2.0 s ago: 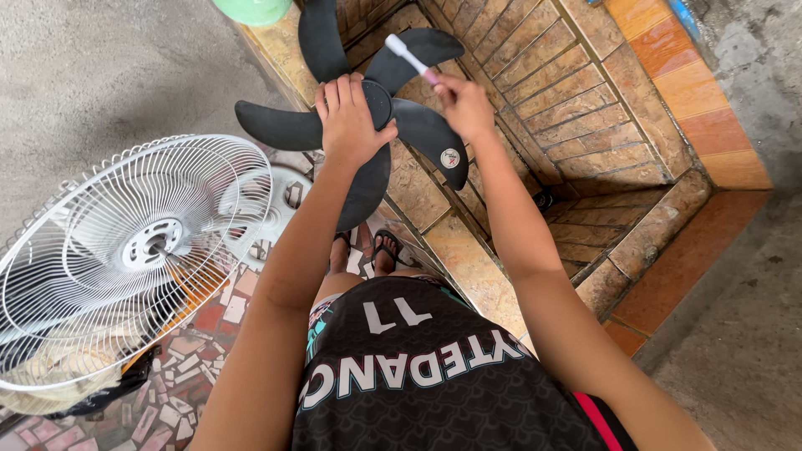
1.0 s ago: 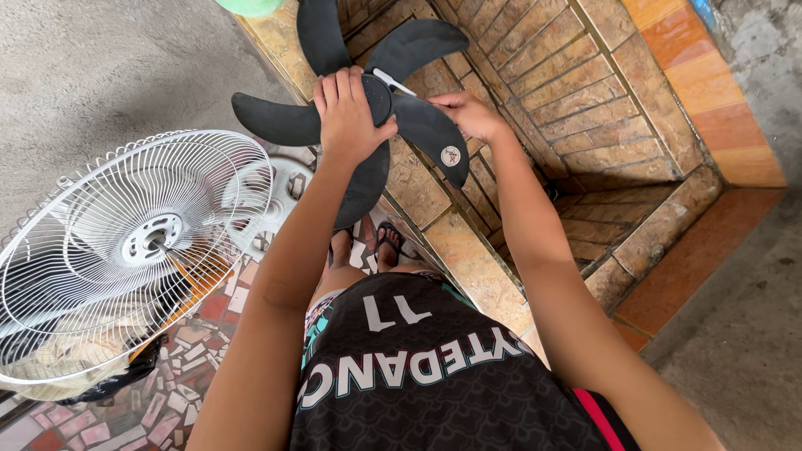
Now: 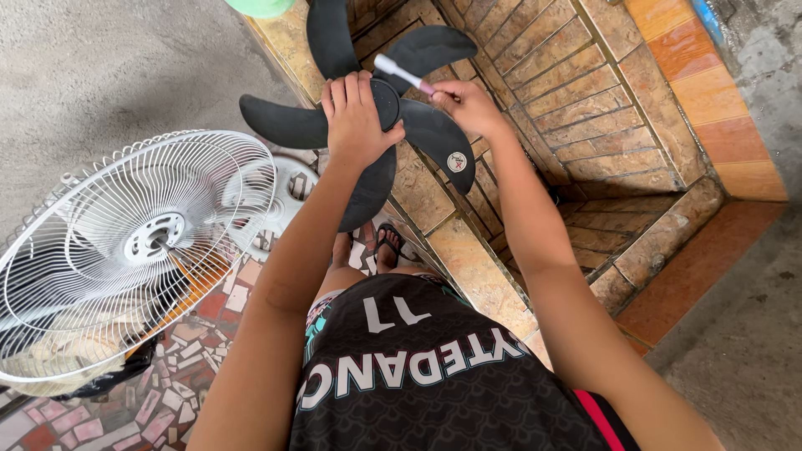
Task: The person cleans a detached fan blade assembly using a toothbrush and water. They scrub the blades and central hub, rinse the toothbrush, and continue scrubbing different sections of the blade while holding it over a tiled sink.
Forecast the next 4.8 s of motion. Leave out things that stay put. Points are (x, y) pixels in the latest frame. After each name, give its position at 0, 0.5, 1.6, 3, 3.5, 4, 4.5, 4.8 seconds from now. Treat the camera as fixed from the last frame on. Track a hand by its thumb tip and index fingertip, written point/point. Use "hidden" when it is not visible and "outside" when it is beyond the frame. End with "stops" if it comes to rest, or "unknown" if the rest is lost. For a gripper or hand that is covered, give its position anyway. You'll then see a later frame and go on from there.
pink and white toothbrush: (419, 84) (426, 77) (453, 65) (468, 65) (443, 81) (461, 79) (486, 75) (481, 74)
right hand: (434, 99)/(429, 94) (447, 92)/(444, 86) (462, 88)/(462, 82) (474, 91)/(475, 84) (460, 96)/(460, 90) (471, 100)/(467, 88) (488, 97)/(488, 88) (483, 96)/(482, 88)

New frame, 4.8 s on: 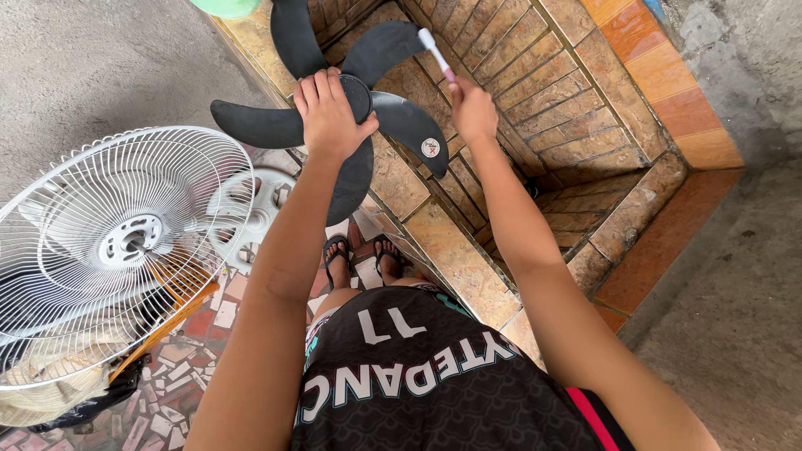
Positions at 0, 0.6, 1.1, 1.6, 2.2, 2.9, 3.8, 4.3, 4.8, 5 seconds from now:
black five-blade fan propeller: (346, 100) (347, 102) (347, 98) (347, 99) (346, 98) (352, 102) (358, 112) (330, 112) stops
pink and white toothbrush: (445, 66) (413, 57) (423, 52) (396, 58) (423, 47) (448, 19) (536, 38) (555, 41) (575, 43) (583, 45)
left hand: (372, 115)/(331, 70) (374, 115)/(330, 71) (374, 113)/(330, 70) (374, 113)/(329, 69) (374, 113)/(330, 70) (380, 113)/(334, 74) (398, 121)/(348, 64) (508, 81)/(508, 40) (557, 38)/(567, 28) (562, 14)/(572, 8)
right hand: (449, 87)/(447, 80) (427, 76)/(427, 71) (433, 74)/(436, 68) (415, 76)/(415, 66) (435, 70)/(441, 66) (464, 27)/(440, 39) (546, 49)/(526, 61) unknown

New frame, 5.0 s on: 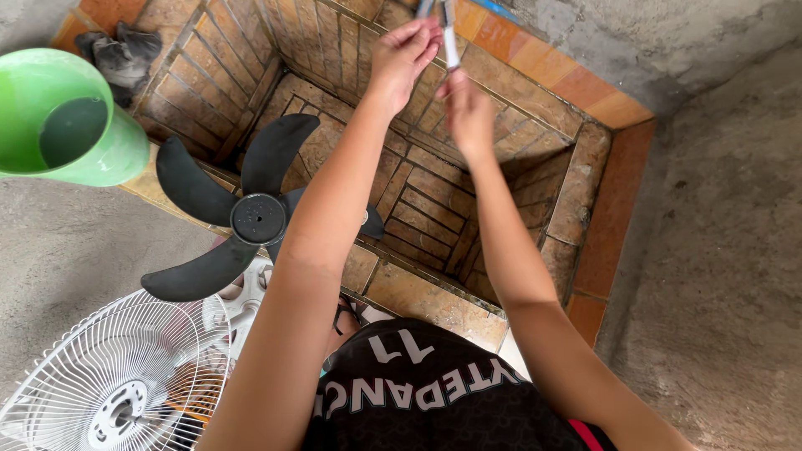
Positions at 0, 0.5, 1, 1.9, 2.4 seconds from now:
pink and white toothbrush: (451, 60) (431, 74) (429, 75) (425, 82) (417, 99)
left hand: (425, 32)/(432, 21) (416, 28)/(429, 27) (417, 20)/(433, 26) (415, 41)/(420, 32) (417, 42)/(425, 41)
right hand: (463, 69)/(445, 94) (437, 83)/(425, 107) (431, 82)/(421, 104) (426, 93)/(413, 109) (422, 101)/(412, 123)

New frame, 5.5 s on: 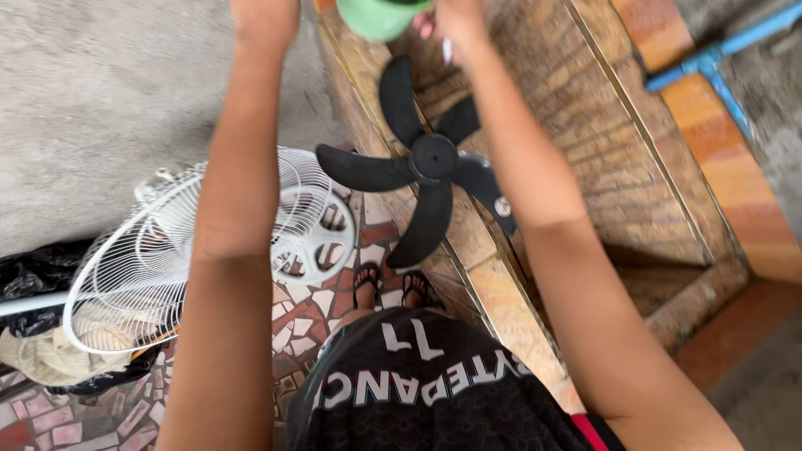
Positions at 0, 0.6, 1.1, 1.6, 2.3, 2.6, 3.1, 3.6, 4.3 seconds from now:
black five-blade fan propeller: (434, 157) (434, 157) (434, 157) (434, 157) (434, 157) (434, 157) (421, 147) (419, 159) (414, 160)
pink and white toothbrush: (446, 38) (633, 157) (560, 201) (519, 197) hidden hidden hidden (483, 143) (482, 156)
green plastic water dipper: (380, 11) (570, 146) (543, 185) (496, 182) (516, 172) stops
right hand: (436, 2)/(427, 14) (622, 155)/(618, 150) (552, 209)/(548, 222) (528, 216)/(520, 199) (502, 191)/(500, 193) (496, 188)/(499, 189) (496, 181)/(503, 184) (491, 164)/(491, 142) (500, 176)/(490, 155)

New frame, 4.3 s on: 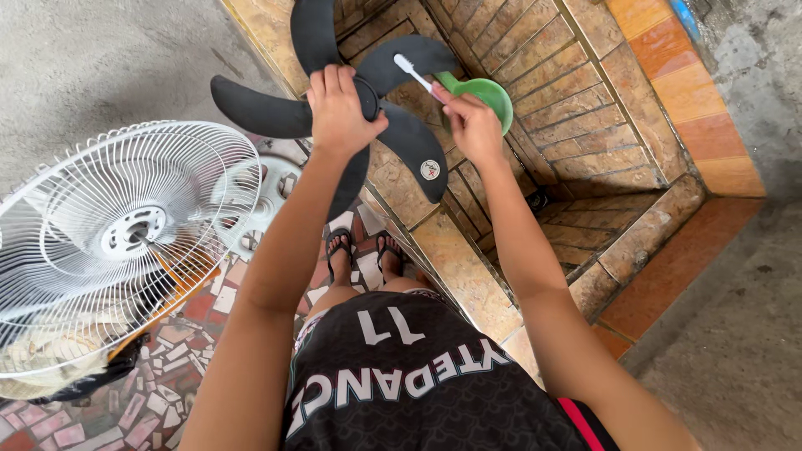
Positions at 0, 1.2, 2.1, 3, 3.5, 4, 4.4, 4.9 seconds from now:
black five-blade fan propeller: (352, 101) (344, 83) stops
pink and white toothbrush: (430, 88) (391, 91) (423, 97) (424, 99) (441, 94) (453, 87) (422, 78) (406, 71)
left hand: (381, 113)/(351, 69) (370, 101)/(344, 55) (369, 101)/(339, 57) stops
right hand: (453, 108)/(438, 85) (413, 117)/(402, 94) (443, 124)/(431, 107) (445, 127)/(436, 98) (450, 125)/(448, 95) (456, 116)/(450, 85) (432, 111)/(423, 84) (422, 99)/(405, 79)

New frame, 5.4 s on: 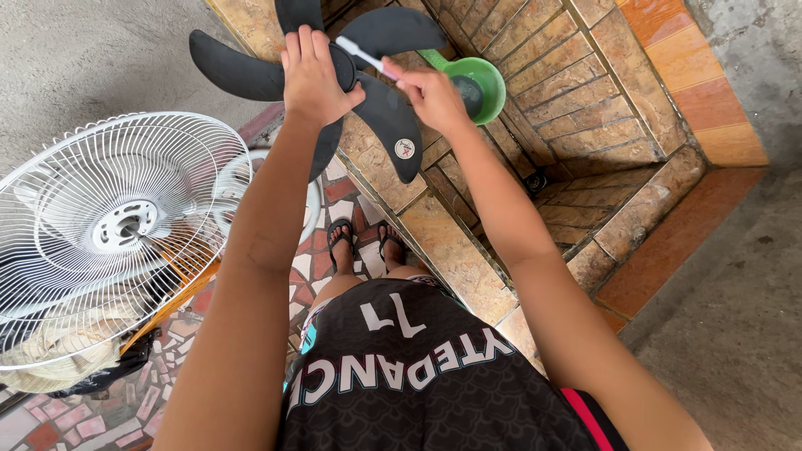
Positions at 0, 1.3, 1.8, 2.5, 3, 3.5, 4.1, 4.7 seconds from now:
pink and white toothbrush: (380, 65) (414, 51) (415, 63) (431, 64) (432, 73) (451, 81) (436, 85) (392, 93)
right hand: (407, 82)/(386, 58) (425, 79)/(411, 60) (432, 92)/(420, 62) (440, 98)/(434, 64) (447, 104)/(445, 72) (456, 110)/(458, 84) (443, 108)/(439, 81) (399, 108)/(396, 87)

